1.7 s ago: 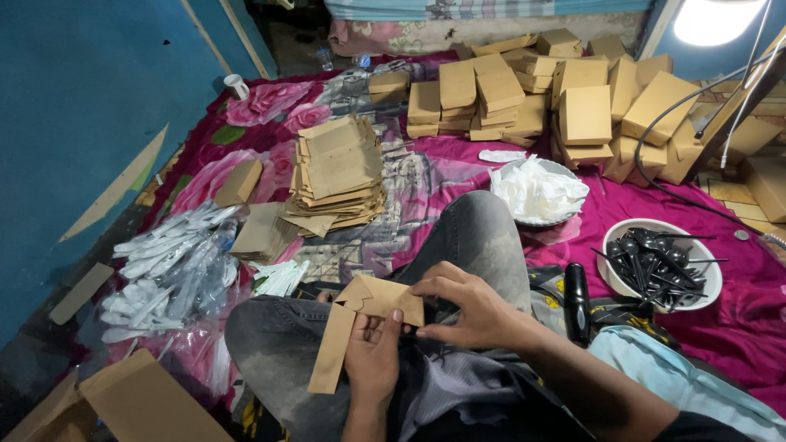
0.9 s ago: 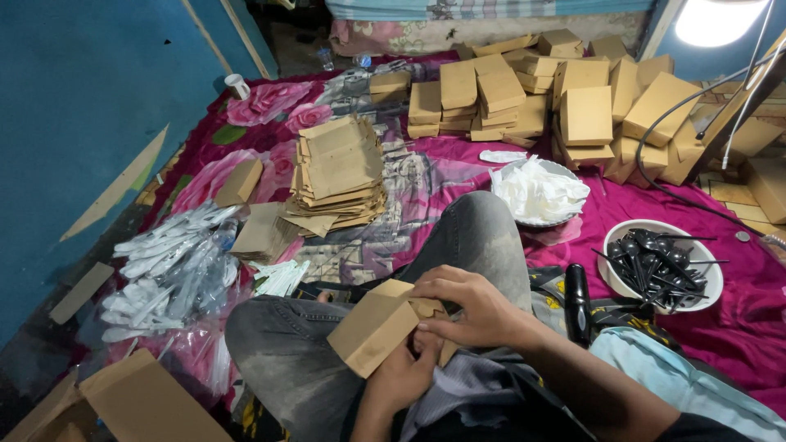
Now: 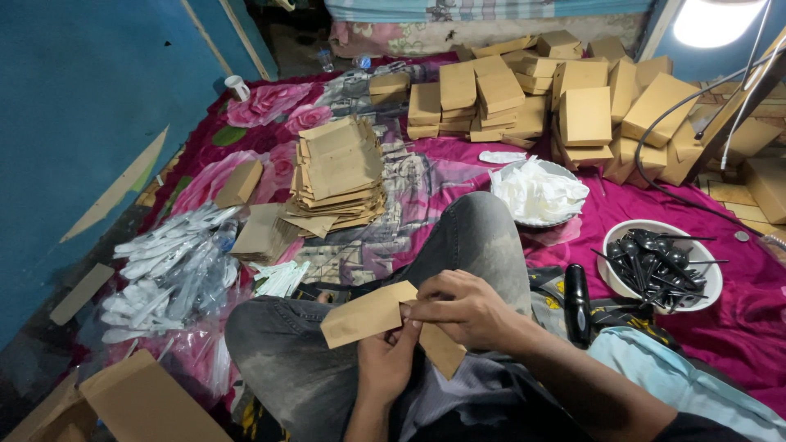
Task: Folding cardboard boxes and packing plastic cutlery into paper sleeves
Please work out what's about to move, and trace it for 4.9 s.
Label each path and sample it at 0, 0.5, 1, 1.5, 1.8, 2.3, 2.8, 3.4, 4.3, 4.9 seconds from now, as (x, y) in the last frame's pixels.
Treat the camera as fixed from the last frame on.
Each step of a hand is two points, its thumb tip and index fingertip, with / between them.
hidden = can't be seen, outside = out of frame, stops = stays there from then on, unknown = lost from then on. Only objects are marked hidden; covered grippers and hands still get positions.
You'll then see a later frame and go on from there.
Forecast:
brown cardboard food box: (391, 316) (391, 317) (391, 317) (389, 316) (385, 316) (388, 315) (386, 309) (381, 307) (377, 290) (402, 317)
left hand: (416, 319)/(416, 307) (411, 314)/(411, 301) (413, 314)/(410, 303) (408, 313)/(408, 309) (411, 314)/(411, 307) (409, 314)/(404, 300) (401, 314)/(404, 306) (384, 312)/(391, 300) (359, 307)/(343, 285) (369, 327)/(333, 296)
right hand: (422, 310)/(406, 313) (422, 313)/(411, 310) (425, 313)/(413, 312) (416, 314)/(429, 300) (408, 314)/(427, 303) (415, 309)/(417, 294) (419, 309)/(417, 294) (424, 290)/(433, 291) (411, 315)/(420, 306) (445, 309)/(426, 263)

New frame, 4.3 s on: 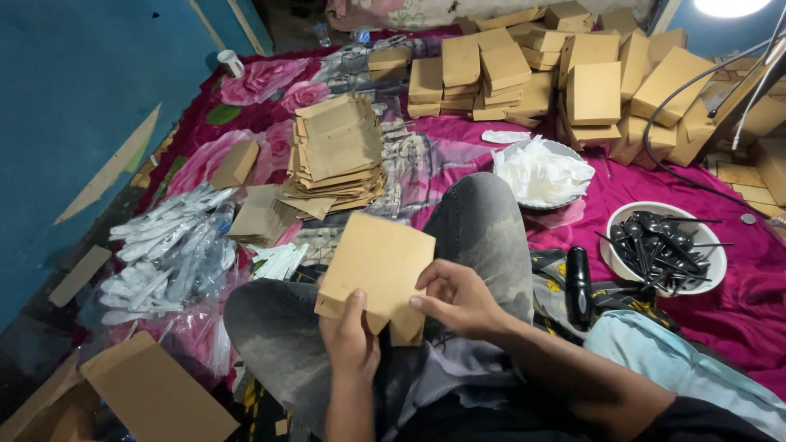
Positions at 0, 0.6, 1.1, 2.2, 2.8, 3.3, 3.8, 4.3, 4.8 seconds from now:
brown cardboard food box: (377, 274) (403, 300) (399, 280) (394, 265) (397, 284) (393, 292) (393, 290) (391, 287) (389, 284)
left hand: (359, 291)/(342, 269) (369, 310)/(332, 279) (367, 306)/(348, 277) (385, 310)/(378, 268) (398, 304)/(375, 265) (403, 305)/(389, 273) (399, 304)/(386, 276) (399, 301)/(384, 278) (403, 301)/(392, 281)
right hand: (411, 300)/(420, 290) (446, 294)/(426, 247) (442, 277)/(438, 236) (407, 317)/(411, 282) (418, 291)/(408, 286) (426, 293)/(412, 299) (419, 302)/(406, 300) (409, 303)/(405, 301) (410, 302)/(411, 289)

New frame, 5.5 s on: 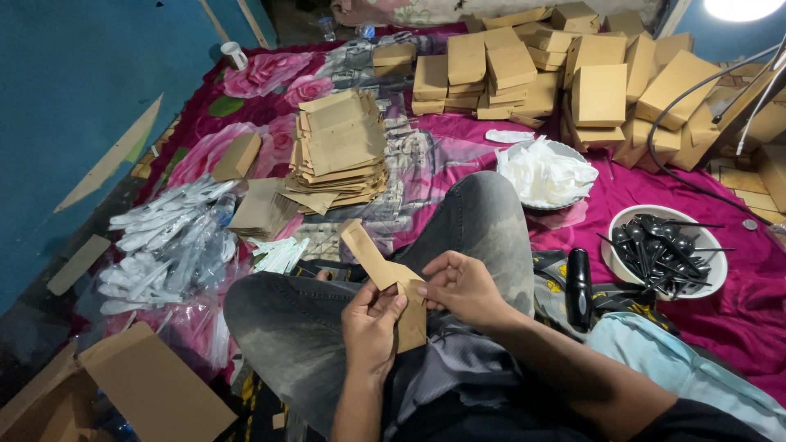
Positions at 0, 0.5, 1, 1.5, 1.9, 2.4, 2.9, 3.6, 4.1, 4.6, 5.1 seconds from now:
brown cardboard food box: (395, 280) (400, 282) (397, 281) (390, 282) (391, 286) (391, 284) (388, 295) (378, 298) (375, 299) (375, 297) (377, 292)
left hand: (405, 297)/(392, 272) (408, 293)/(401, 281) (397, 291)/(399, 283) (388, 290)/(392, 276) (391, 294)/(395, 277) (395, 295)/(400, 278) (395, 294)/(392, 277) (388, 292)/(324, 276) (392, 298)/(359, 276) (394, 294)/(326, 274) (398, 292)/(326, 274)
right hand: (417, 287)/(426, 276) (418, 288)/(427, 276) (421, 292)/(421, 279) (424, 285)/(421, 278) (428, 281)/(425, 275) (427, 287)/(427, 281) (421, 290)/(411, 282) (404, 353)/(398, 280) (407, 371)/(390, 292) (403, 358)/(396, 285) (405, 355)/(399, 281)

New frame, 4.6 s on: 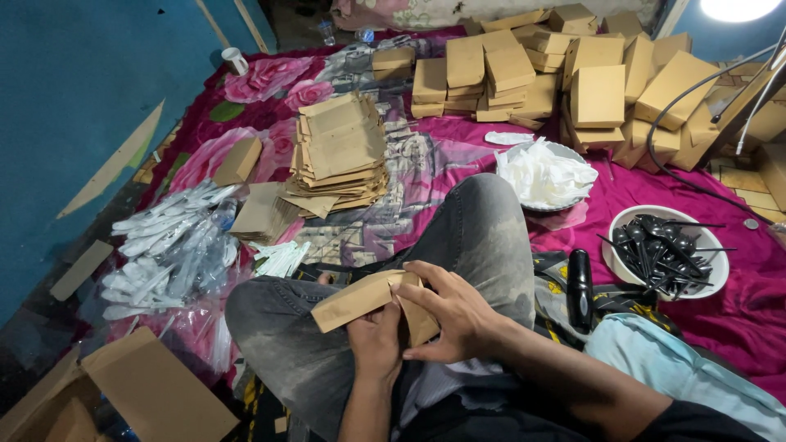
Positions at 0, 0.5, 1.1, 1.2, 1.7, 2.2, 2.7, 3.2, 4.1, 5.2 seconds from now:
brown cardboard food box: (376, 298) (377, 294) (359, 279) (351, 274) (429, 264) (419, 260) (362, 198) (342, 172) (372, 226) (370, 216)
left hand: (395, 295)/(327, 276) (398, 293)/(327, 276) (391, 306)/(393, 313) (398, 311)/(396, 294) (434, 333)/(434, 321) (413, 321)/(429, 304) (318, 199)/(308, 199) (295, 154)/(305, 163) (330, 212)/(323, 206) (354, 205)/(351, 214)
right hand: (404, 359)/(396, 286) (406, 356)/(399, 282) (411, 351)/(406, 275) (417, 343)/(409, 264) (472, 230)/(472, 207) (461, 242)/(480, 203) (411, 157)/(424, 131) (376, 151)/(383, 142) (399, 198)/(397, 188) (380, 173)/(380, 165)

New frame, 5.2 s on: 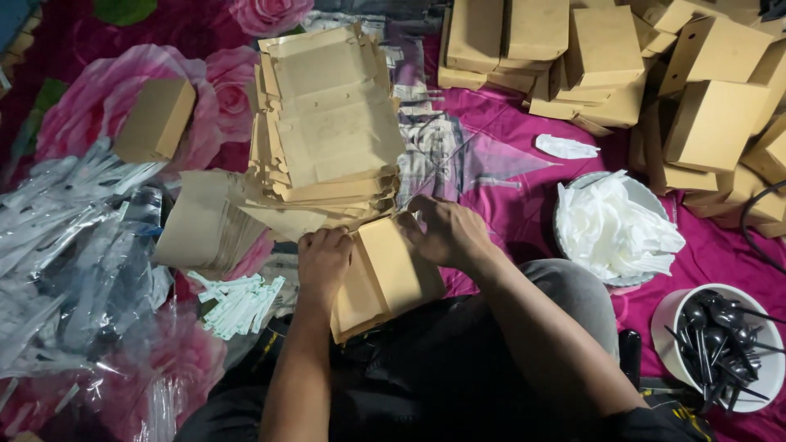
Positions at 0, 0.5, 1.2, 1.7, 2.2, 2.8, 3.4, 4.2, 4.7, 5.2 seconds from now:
brown paper liner sheet: (204, 220) (204, 220) (204, 220) (204, 220) (204, 220) (204, 220) (204, 220) (206, 220) (204, 215) (318, 212)
left hand: (352, 240)/(346, 247) (342, 240)/(339, 238) (338, 245)/(338, 234) (346, 244)/(347, 231) (320, 197)/(317, 198) (53, 314)/(55, 301) (159, 282)/(155, 278) (190, 266)/(198, 265) (176, 256)/(176, 263) (363, 271)/(368, 265)
right hand: (408, 231)/(407, 211) (406, 228)/(410, 212) (404, 226)/(411, 211) (405, 226)/(409, 214) (403, 230)/(407, 213) (410, 239)/(413, 225) (395, 251)/(402, 228) (405, 246)/(407, 219) (407, 246)/(404, 220) (404, 243)/(397, 212)

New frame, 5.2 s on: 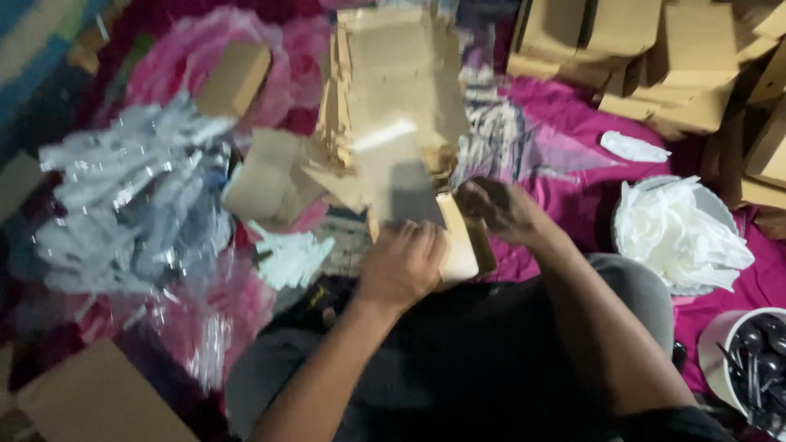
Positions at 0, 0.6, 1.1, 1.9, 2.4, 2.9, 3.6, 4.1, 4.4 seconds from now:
brown cardboard food box: (447, 241) (433, 248) (424, 246) (429, 245) (424, 248) (401, 261) (409, 301) (416, 283) (415, 284)
brown paper liner sheet: (395, 179) (403, 250) (401, 251) (397, 240) (393, 246) (381, 245) (407, 281) (409, 255) (408, 257)
left hand: (432, 240)/(436, 236) (439, 307)/(440, 293) (429, 292)/(431, 292) (432, 286)/(424, 282) (415, 297)/(427, 288) (362, 278)/(365, 261) (361, 275)/(357, 268) (368, 258)/(358, 248) (367, 272)/(355, 258)
right hand: (470, 222)/(464, 193) (460, 226)/(467, 214) (430, 249)/(437, 234) (436, 218)/(448, 205) (440, 221)/(448, 206) (438, 238)/(444, 208) (450, 268)/(477, 261) (445, 244)/(454, 225) (441, 271)/(450, 235)

